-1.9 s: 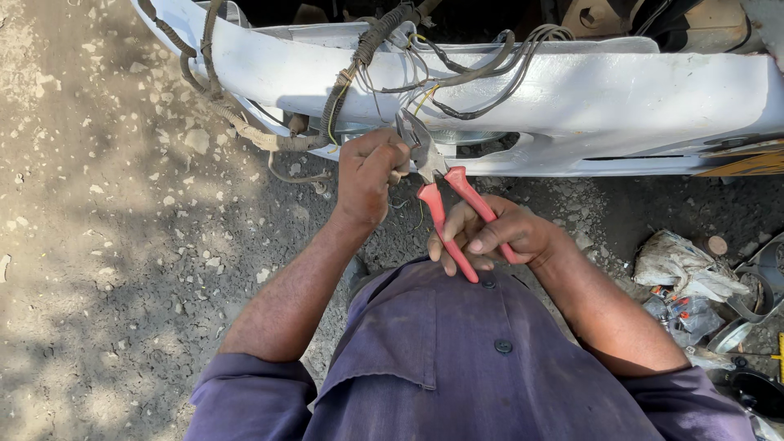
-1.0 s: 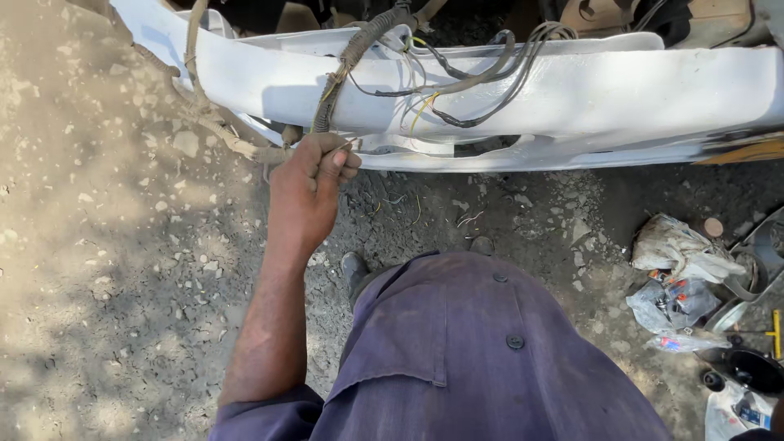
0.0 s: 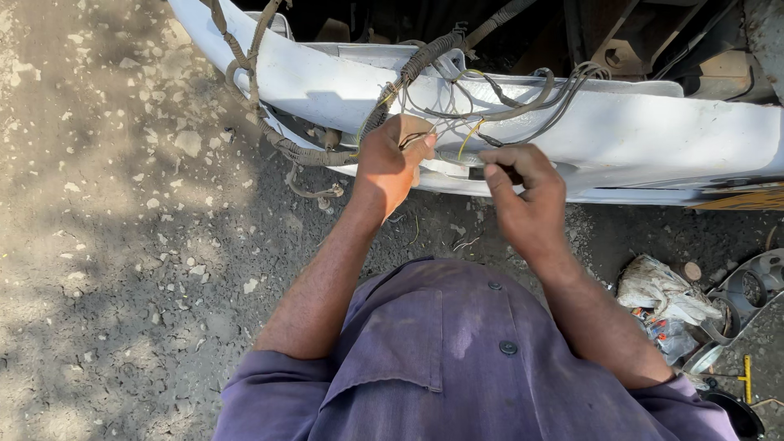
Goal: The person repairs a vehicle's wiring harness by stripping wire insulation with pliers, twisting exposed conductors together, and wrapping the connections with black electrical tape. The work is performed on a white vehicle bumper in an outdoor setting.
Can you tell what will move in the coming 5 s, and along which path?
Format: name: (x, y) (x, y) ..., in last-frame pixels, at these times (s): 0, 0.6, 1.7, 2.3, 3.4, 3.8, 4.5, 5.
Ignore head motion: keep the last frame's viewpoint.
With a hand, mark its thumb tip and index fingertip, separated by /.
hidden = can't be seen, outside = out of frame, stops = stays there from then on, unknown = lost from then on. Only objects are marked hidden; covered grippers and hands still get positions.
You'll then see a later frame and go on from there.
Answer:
sleeved wiring harness with loose wires: (404, 96) (393, 107) (408, 98) (479, 107) (479, 110) (476, 116) (476, 113) (469, 112)
left hand: (435, 136)/(429, 135) (442, 137)/(434, 130) (443, 145)/(435, 140) (501, 168)/(497, 159) (508, 160)/(508, 151) (517, 183)/(510, 165) (512, 180)/(510, 171) (506, 169)/(506, 167)
right hand: (487, 163)/(485, 155) (480, 135)/(470, 111) (450, 190)/(443, 177) (520, 158)/(504, 163) (517, 177)/(513, 167) (516, 178)/(508, 176) (522, 181)/(510, 174) (514, 182)/(505, 177)

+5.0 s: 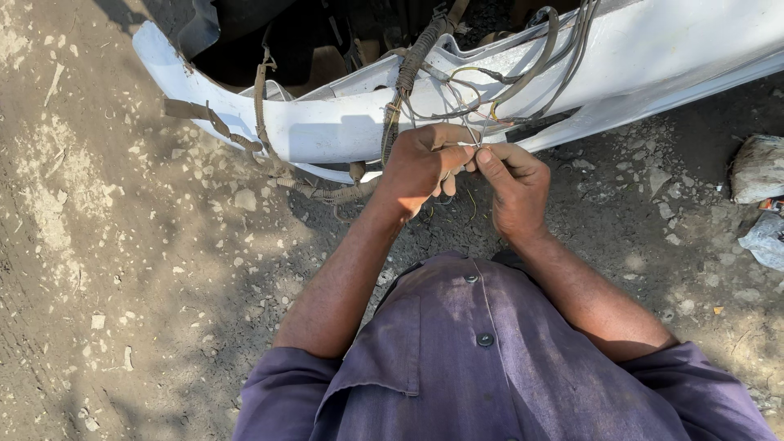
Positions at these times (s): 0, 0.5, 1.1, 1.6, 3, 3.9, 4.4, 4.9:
red-handled pliers: hidden hidden hidden hidden hidden hidden (493, 201) (479, 186)
sleeved wiring harness with loose wires: (410, 104) (396, 112) (385, 117) (374, 125) (363, 125) (363, 106) (344, 102) (328, 116)
left hand: (466, 148)/(473, 141) (465, 147)/(472, 142) (467, 148)/(476, 148) (462, 151)/(469, 152) (452, 150)/(460, 145) (422, 159)/(417, 158) (430, 150)/(430, 139) (425, 147)/(430, 135)
right hand: (484, 156)/(475, 152) (479, 142)/(478, 158) (470, 154)/(464, 162) (477, 150)/(475, 149) (464, 160)/(465, 153) unknown

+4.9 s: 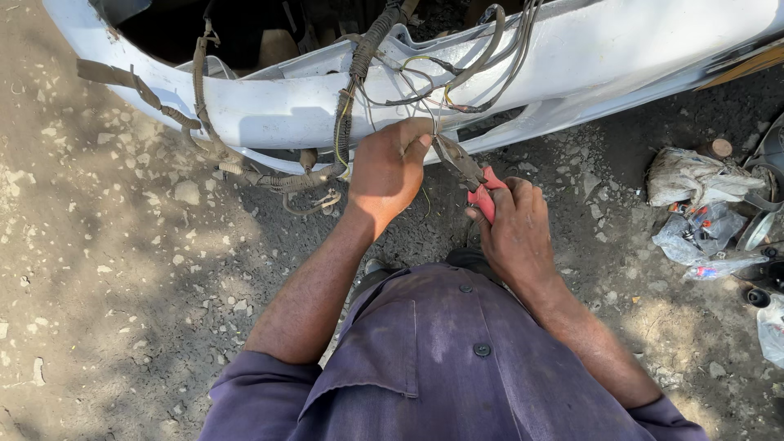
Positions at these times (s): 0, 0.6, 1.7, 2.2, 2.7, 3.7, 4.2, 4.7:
red-handled pliers: (472, 181) (480, 182) (764, 91) (778, 81) hidden hidden hidden hidden
sleeved wiring harness with loose wires: (360, 96) (354, 100) (417, 81) (417, 81) (417, 81) (394, 66) (376, 70) (397, 69)
left hand: (424, 139)/(429, 127) (422, 144)/(431, 130) (405, 165)/(377, 159) (341, 182)/(336, 189) (417, 186)/(397, 159) (488, 387)/(503, 249) unknown
right hand: (474, 213)/(494, 191) (476, 223)/(491, 195) (715, 142)/(767, 130) outside (741, 93)/(750, 79) (475, 156)/(458, 155) (452, 160)/(437, 153) (452, 150)/(441, 152)

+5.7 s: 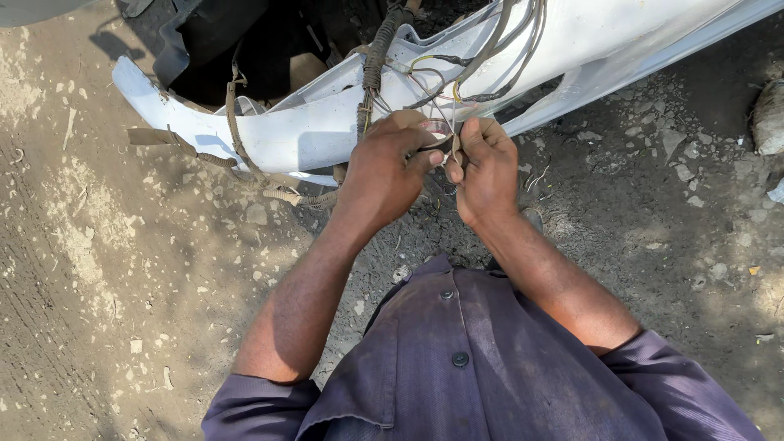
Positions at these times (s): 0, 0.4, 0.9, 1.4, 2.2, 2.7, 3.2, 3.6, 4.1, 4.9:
roll of black electrical tape: (431, 138) (423, 139) (455, 143) (430, 123) (460, 128) (454, 121) (447, 114) (461, 104) (431, 145) (450, 111)
sleeved wiring harness with loose wires: (380, 100) (381, 105) (379, 101) (383, 93) (384, 105) (385, 94) (362, 105) (355, 105) (357, 105) (361, 100)
left hand: (437, 157)/(434, 139) (428, 157)/(427, 134) (457, 157)/(452, 137) (452, 124)/(425, 116) (445, 147)/(436, 136) (455, 127)/(415, 147) (451, 122)/(426, 123) (445, 105)/(440, 123) (452, 111)/(425, 131) (446, 110)/(439, 125)
right hand: (476, 118)/(460, 133) (460, 144)/(460, 144) (433, 157)/(431, 138) (445, 145)/(425, 147) (440, 153)/(434, 150) (450, 139)/(442, 136) (430, 147)/(434, 154) (433, 147)/(434, 142) (454, 134)/(437, 142) (449, 122)/(466, 97)

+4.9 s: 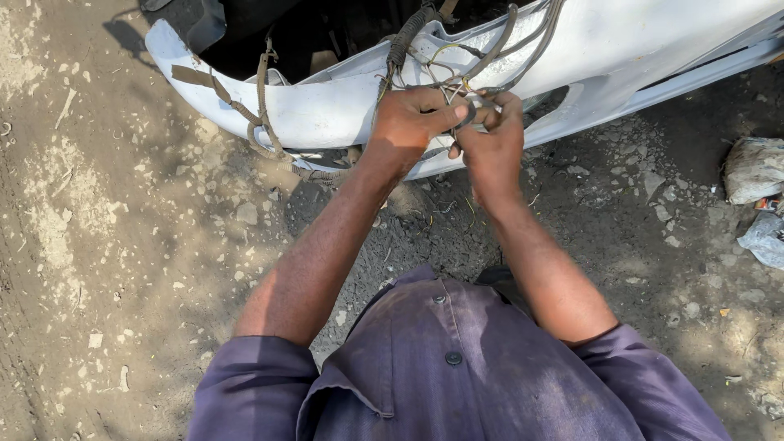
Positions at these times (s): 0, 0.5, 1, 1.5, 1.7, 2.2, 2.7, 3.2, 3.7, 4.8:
roll of black electrical tape: (466, 114) (451, 155) (449, 161) (476, 144) (474, 124) (451, 152) (476, 123) (462, 155) (476, 161) (464, 151)
sleeved wiring harness with loose wires: (399, 76) (399, 80) (409, 87) (400, 82) (403, 85) (410, 84) (405, 81) (410, 80) (416, 89) (423, 93)
left hand: (464, 110)/(455, 125) (469, 117)/(444, 135) (468, 132)/(465, 118) (467, 108)/(452, 116) (470, 119)/(464, 121) (487, 129)/(469, 120) (469, 118)/(467, 111) (478, 118)/(458, 115) (467, 152)/(469, 124) (474, 180)/(465, 157)
right hand: (463, 125)/(481, 105) (455, 146)/(474, 134) (454, 154)/(477, 115) (481, 132)/(476, 129) (459, 126)/(460, 118) (455, 155)/(479, 135) (461, 133)/(455, 123) (438, 174)/(494, 118) (488, 129)/(485, 125) (488, 130)/(479, 133)

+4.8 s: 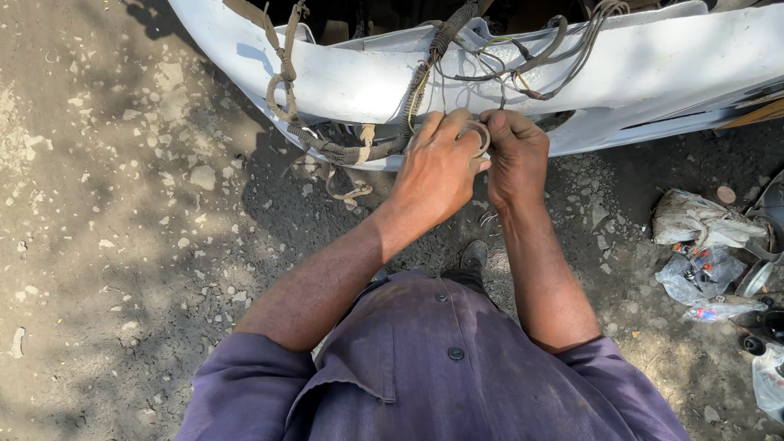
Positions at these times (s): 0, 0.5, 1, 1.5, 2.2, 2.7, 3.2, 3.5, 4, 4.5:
roll of black electrical tape: (475, 137) (488, 167) (443, 193) hidden hidden hidden hidden hidden hidden hidden
sleeved wiring harness with loose wires: (435, 71) (439, 70) (436, 92) (362, 78) (334, 90) (411, 99) (432, 103) (428, 101) (447, 101) (469, 105)
left hand: (482, 167)/(475, 143) (493, 187)/(475, 149) (448, 232)/(469, 210) (359, 135)/(349, 139) (340, 115)/(334, 106) (406, 136)/(400, 121) (403, 115)/(394, 98) (413, 164)/(431, 142) (432, 148)/(425, 134) (444, 153)/(439, 149)
right hand: (498, 117)/(487, 120) (500, 114)/(491, 122) (490, 150)/(486, 161) (401, 35)/(380, 7) (342, 30)/(327, 20) (403, 98)/(396, 107) (426, 106)/(418, 89) (420, 99)/(414, 92) (463, 179)/(457, 168) (478, 134)/(489, 98)

